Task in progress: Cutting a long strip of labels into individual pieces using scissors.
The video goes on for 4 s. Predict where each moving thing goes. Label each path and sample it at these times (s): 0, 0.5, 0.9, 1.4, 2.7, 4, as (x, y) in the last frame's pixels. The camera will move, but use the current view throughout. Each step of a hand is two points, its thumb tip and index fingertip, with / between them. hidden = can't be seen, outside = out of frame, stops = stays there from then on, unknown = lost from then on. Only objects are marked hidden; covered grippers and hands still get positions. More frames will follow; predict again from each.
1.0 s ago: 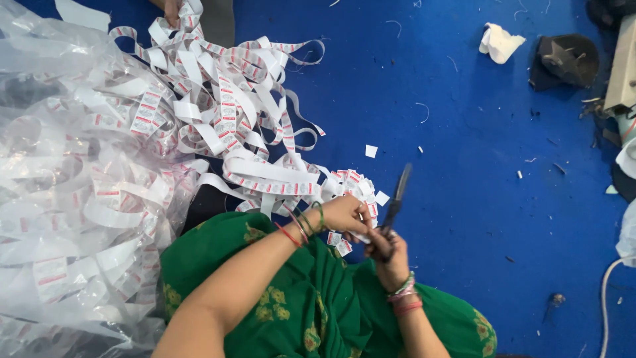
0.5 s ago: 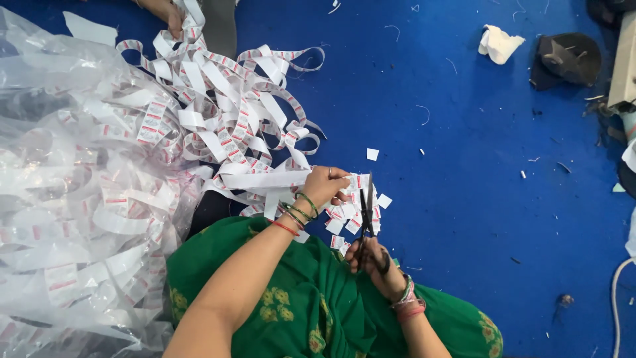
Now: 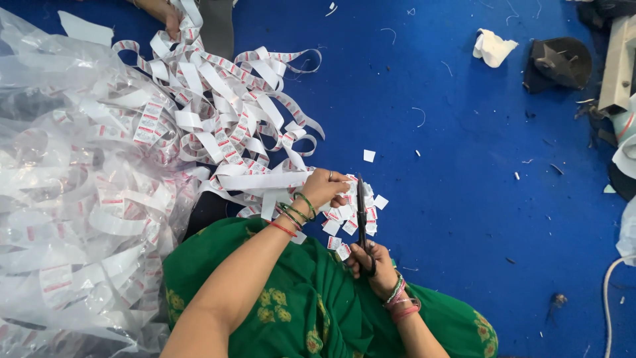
black-handled scissors: (362, 225) (388, 221) (362, 225) (362, 222) (395, 215) (415, 222)
long white strip of printed labels: (276, 180) (274, 178) (274, 179) (274, 180) (277, 180) (348, 265)
left hand: (349, 186)/(350, 185) (348, 186)/(350, 184) (346, 184)/(354, 181) (344, 186)/(354, 183) (361, 232)/(363, 233) (327, 201)/(328, 174)
right hand: (355, 246)/(354, 255) (394, 229)/(372, 239) (366, 241)/(349, 253) (367, 239)/(350, 252) (376, 237)/(372, 239) (395, 259)/(401, 261)

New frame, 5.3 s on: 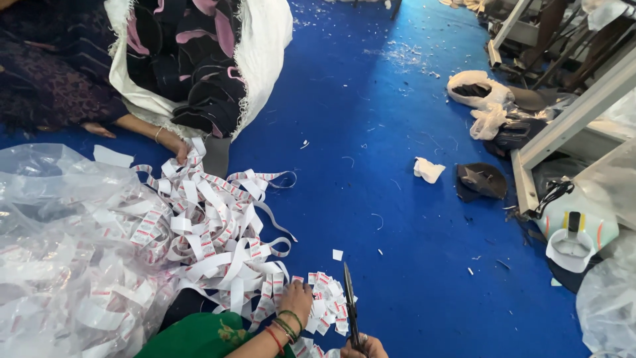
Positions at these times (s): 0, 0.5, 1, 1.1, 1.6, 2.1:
black-handled scissors: (352, 313) (346, 318) (341, 322) (339, 323) (359, 323) (382, 323)
long white strip of printed labels: (312, 350) (309, 357) outside outside outside (352, 343)
small white cut label: (338, 255) (338, 255) (338, 255) (338, 255) (353, 263) (362, 305)
left hand: (300, 308)/(303, 285) (310, 313)/(316, 287) (322, 303)/(324, 279) (320, 295)/(327, 280) (351, 284)/(353, 262) (360, 315)/(356, 315)

